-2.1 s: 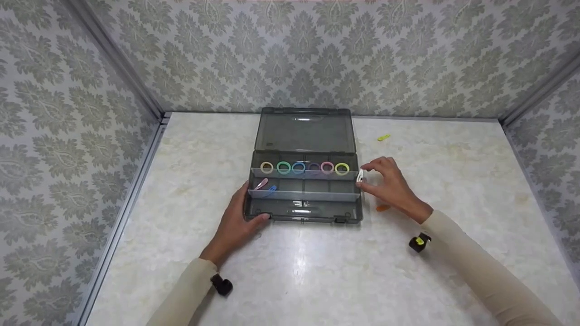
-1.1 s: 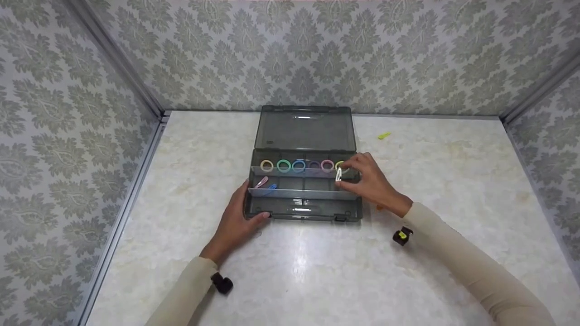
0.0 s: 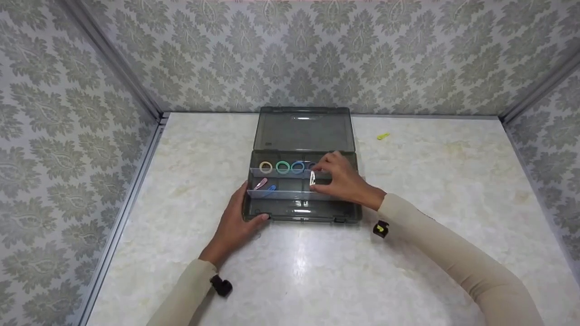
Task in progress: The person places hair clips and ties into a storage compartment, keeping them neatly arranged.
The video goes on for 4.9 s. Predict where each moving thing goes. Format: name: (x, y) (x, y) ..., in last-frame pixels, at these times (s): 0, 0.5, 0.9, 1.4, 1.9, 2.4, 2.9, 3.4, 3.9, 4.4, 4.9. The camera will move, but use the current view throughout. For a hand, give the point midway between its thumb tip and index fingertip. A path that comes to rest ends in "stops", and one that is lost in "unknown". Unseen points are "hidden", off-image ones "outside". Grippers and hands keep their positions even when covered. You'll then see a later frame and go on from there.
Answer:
white hair clip: (313, 178) (302, 180) (295, 179) (291, 181) (288, 182) (285, 184) stops
right hand: (307, 179) (296, 179) (290, 179) (285, 180) (282, 181) (279, 183) (290, 182) (311, 178) (332, 175) (352, 175) (368, 180)

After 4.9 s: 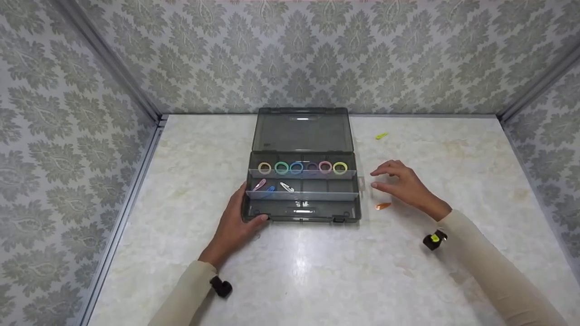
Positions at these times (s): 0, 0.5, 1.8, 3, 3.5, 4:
orange hair clip: (383, 206) (383, 206) (383, 207) (382, 205) (382, 204) (383, 190)
right hand: (366, 180) (372, 195) (376, 205) (375, 205) (377, 202) (378, 190)

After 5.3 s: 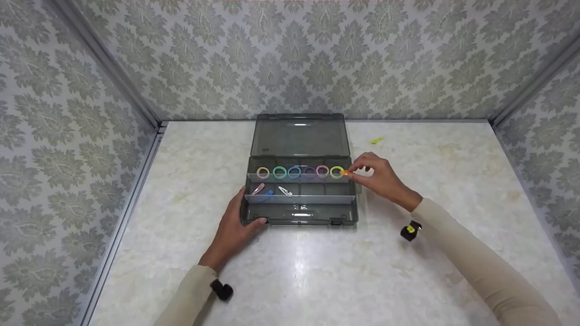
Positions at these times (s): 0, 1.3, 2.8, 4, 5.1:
orange hair clip: (348, 173) (312, 182) (299, 186) stops
right hand: (342, 174) (308, 182) (293, 184) (299, 175) (335, 149)

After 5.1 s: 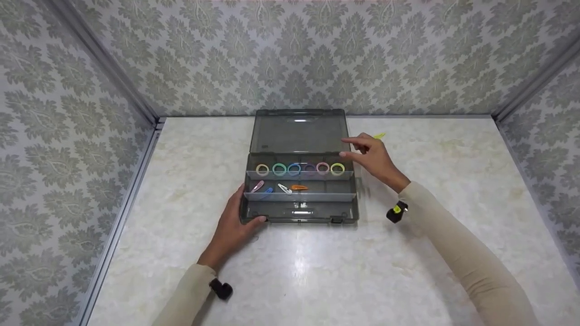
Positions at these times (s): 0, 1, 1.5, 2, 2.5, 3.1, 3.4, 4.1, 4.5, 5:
right hand: (336, 146) (367, 141) (373, 136) (373, 135) (372, 137) (372, 135) (373, 135) (373, 136) (375, 138) (376, 141)

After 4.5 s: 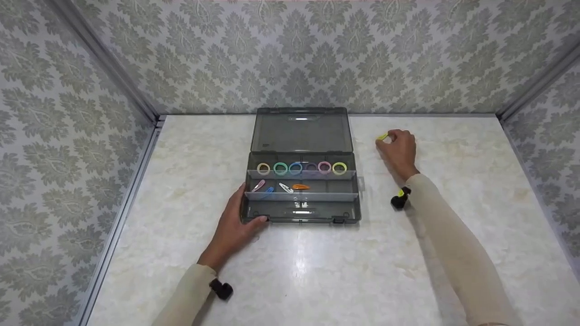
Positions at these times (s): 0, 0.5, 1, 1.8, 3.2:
yellow hair clip: (382, 137) (385, 140) (381, 146) (366, 158) (337, 178)
right hand: (377, 137) (378, 140) (375, 146) (360, 157) (331, 179)

